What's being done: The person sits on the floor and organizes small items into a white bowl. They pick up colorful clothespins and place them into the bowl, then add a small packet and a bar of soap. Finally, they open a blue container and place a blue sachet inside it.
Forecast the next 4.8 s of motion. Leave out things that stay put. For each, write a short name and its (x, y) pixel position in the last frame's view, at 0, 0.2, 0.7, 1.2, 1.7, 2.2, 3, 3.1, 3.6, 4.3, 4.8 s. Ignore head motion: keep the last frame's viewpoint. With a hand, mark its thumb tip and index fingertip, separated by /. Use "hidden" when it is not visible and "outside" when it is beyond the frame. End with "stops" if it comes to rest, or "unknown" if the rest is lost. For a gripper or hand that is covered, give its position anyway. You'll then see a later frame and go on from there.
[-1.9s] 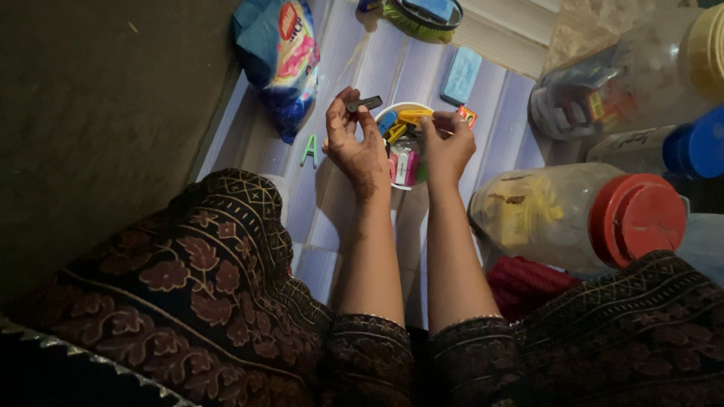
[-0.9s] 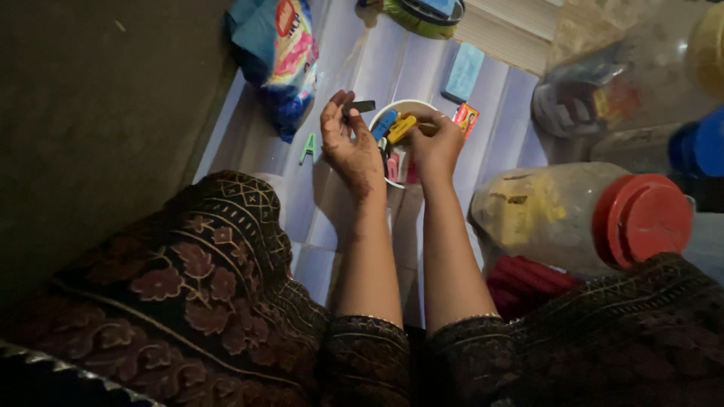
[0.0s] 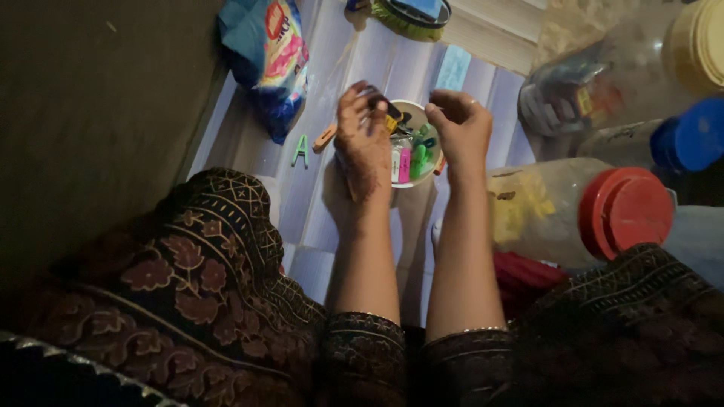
black clothespin: (387, 109) (416, 108) (404, 121) stops
peach clothespin: hidden (354, 189) (354, 189) (354, 189) (354, 189) (359, 201) (401, 125) (419, 126) (431, 125) (412, 132) (414, 130)
left hand: (383, 105)/(364, 83) (420, 115)/(414, 91) (337, 118)/(335, 107) (332, 129)/(331, 117) (315, 164)/(289, 158) (378, 203)/(346, 197) (404, 133)/(397, 108) (413, 131)/(409, 111) (415, 122)/(411, 103) (326, 154)/(317, 144) (330, 163)/(320, 153)
right hand: (430, 109)/(436, 97) (414, 122)/(418, 109) (408, 125)/(416, 121) (409, 123)/(415, 122) (446, 130)/(448, 126) (415, 193)/(423, 193) (443, 147)/(440, 122) (428, 146)/(429, 128) (430, 130)/(442, 121) (422, 129)/(434, 132) (420, 129)/(433, 132)

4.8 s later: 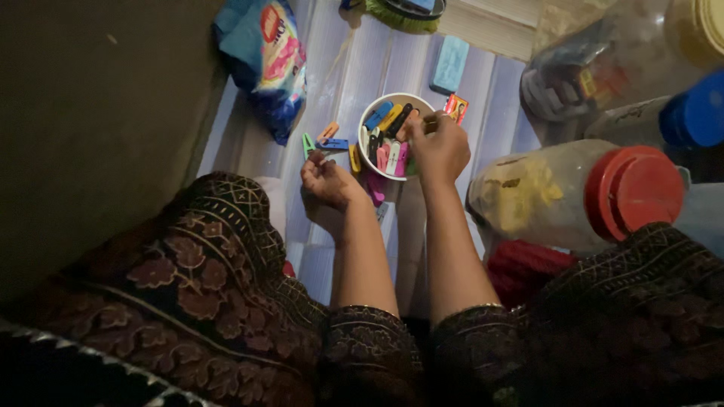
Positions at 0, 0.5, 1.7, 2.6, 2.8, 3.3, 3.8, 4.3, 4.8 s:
bright pink clothespin: (376, 189) (376, 189) (330, 178) (426, 142) (422, 144) (414, 146) stops
gray clothespin: (382, 211) (382, 211) (382, 211) (382, 211) (382, 211) (382, 211) (382, 211) (363, 208) (342, 204)
left hand: (330, 164)/(319, 155) (328, 164)/(316, 154) (337, 184)/(331, 184) (380, 129)/(361, 119) (332, 147)/(317, 144) (356, 162)/(342, 158) (352, 155)/(345, 153) (384, 218)/(361, 213) (346, 218)/(332, 212)
right hand: (414, 122)/(427, 124) (420, 115)/(427, 121) (430, 202)/(436, 204) (445, 134)/(452, 130) (438, 139)/(449, 135) (428, 135)/(432, 125) (426, 133)/(431, 125) (458, 139)/(467, 133) (453, 132)/(457, 124)

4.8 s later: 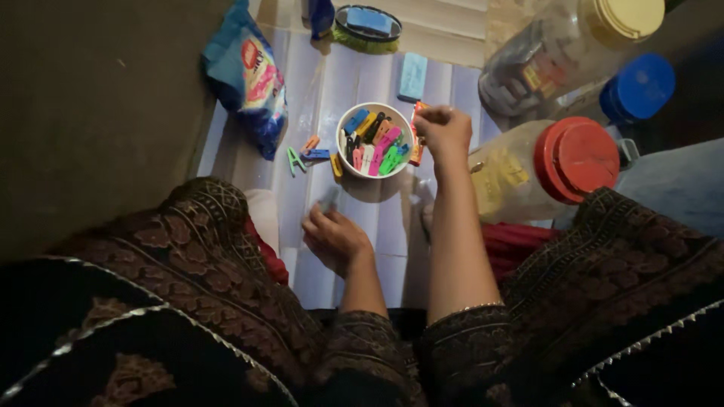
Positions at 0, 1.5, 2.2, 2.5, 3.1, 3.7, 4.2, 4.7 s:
gray clothespin: (329, 200) (392, 105) (367, 118) (359, 128) (355, 126) (360, 132) stops
light green clothespin: (295, 161) (295, 161) (295, 161) (295, 161) (295, 161) (296, 158) (298, 160) (402, 107)
left hand: (331, 209)/(317, 205) (306, 157)/(313, 155) (313, 137)/(313, 141) (314, 135)/(313, 139) (316, 139)/(315, 146) (311, 162)/(294, 163) (300, 164)/(292, 162) (398, 106)/(393, 95)
right hand: (415, 119)/(419, 112) (400, 86)/(392, 74) (372, 97)/(377, 98) (363, 108)/(375, 108) (361, 116)/(363, 108) (436, 103)/(440, 100) (432, 111)/(436, 107) (404, 116)/(401, 92)

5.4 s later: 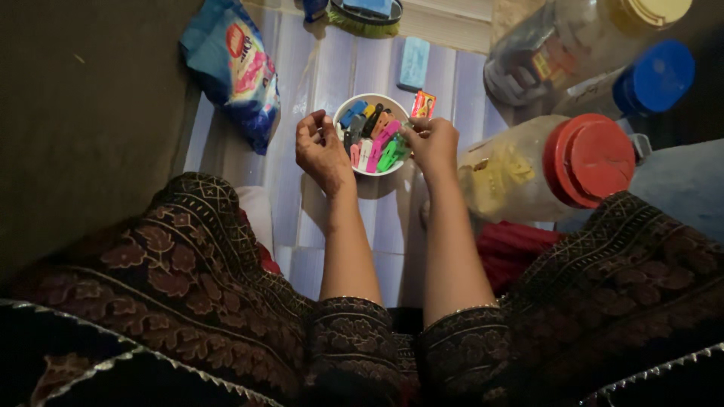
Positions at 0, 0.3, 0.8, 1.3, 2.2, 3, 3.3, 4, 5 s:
yellow clothespin: (335, 159) (335, 159) (335, 159) (331, 162) (343, 84) (380, 121) (377, 125) (372, 120) (372, 120)
dark blue clothespin: (317, 146) (317, 146) (317, 146) (317, 146) (317, 146) (317, 146) (316, 145) (300, 143) (368, 102)
peach clothespin: (308, 134) (308, 134) (308, 134) (308, 134) (308, 134) (308, 134) (308, 134) (301, 136) (376, 115)
left hand: (326, 119)/(321, 115) (316, 142)/(309, 138) (312, 162)/(304, 164) (333, 162)/(320, 172) (340, 101)/(336, 88) (299, 143)/(285, 139) (319, 147)/(297, 139) (303, 138)/(299, 140) (376, 105)/(371, 98)
right hand: (403, 131)/(411, 123) (405, 126)/(411, 119) (409, 126)/(411, 115) (430, 129)/(431, 125) (385, 106)/(387, 79) (386, 118)/(395, 115) (383, 123)/(393, 121) (401, 100)/(405, 94) (382, 109)/(383, 91)

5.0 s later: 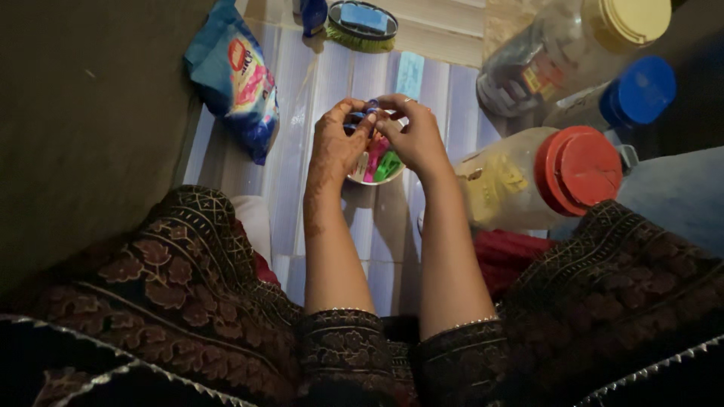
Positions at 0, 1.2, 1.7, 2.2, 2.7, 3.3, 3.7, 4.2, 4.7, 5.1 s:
dark blue clothespin: (364, 113) (323, 121) (339, 134) (344, 141) (343, 148) (342, 152) (343, 150) (342, 145) (341, 143) (346, 139)
peach clothespin: (372, 127) (354, 164) (357, 168) (351, 164) stops
left hand: (372, 117)/(367, 110) (329, 128)/(315, 112) (340, 142)/(335, 121) (343, 150)/(338, 136) (332, 140)/(322, 131) (327, 135)/(324, 134) (335, 133)/(327, 128) (331, 139)/(331, 130) (328, 140)/(331, 130) (337, 137)/(333, 132)
right hand: (378, 121)/(379, 103) (355, 157)/(359, 148) (349, 163)/(355, 155) (367, 148)/(367, 139) (349, 149)/(349, 131) (345, 153)/(343, 137) (347, 146)/(350, 139) (347, 140)/(351, 134) (346, 142)/(352, 129) (355, 131)/(352, 125)

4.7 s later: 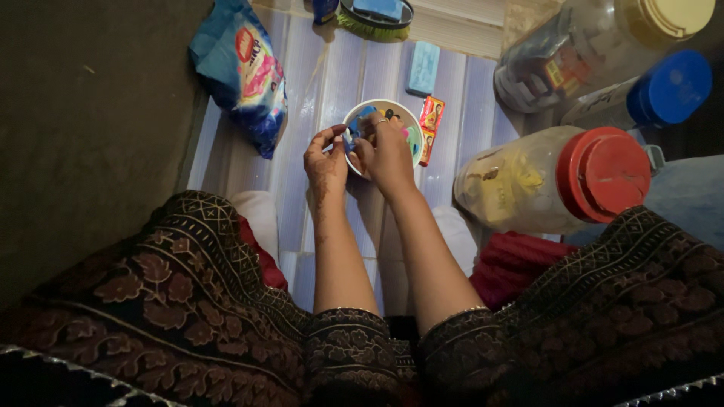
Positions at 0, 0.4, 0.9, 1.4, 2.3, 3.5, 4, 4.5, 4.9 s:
left hand: (339, 138)/(341, 127) (348, 135)/(344, 130) (344, 137)/(335, 130) (357, 140)/(347, 134) (360, 148)/(349, 129) (360, 148)/(354, 130) (360, 147)/(355, 131) (358, 144)/(354, 125) (349, 142)/(328, 125)
right hand: (358, 141)/(365, 128) (368, 130)/(365, 124) (408, 135)/(408, 125) (367, 163)/(367, 156) (386, 161)/(396, 150) (366, 159)/(381, 149) (378, 156)/(393, 154) (375, 154)/(378, 145) (422, 137)/(424, 128)

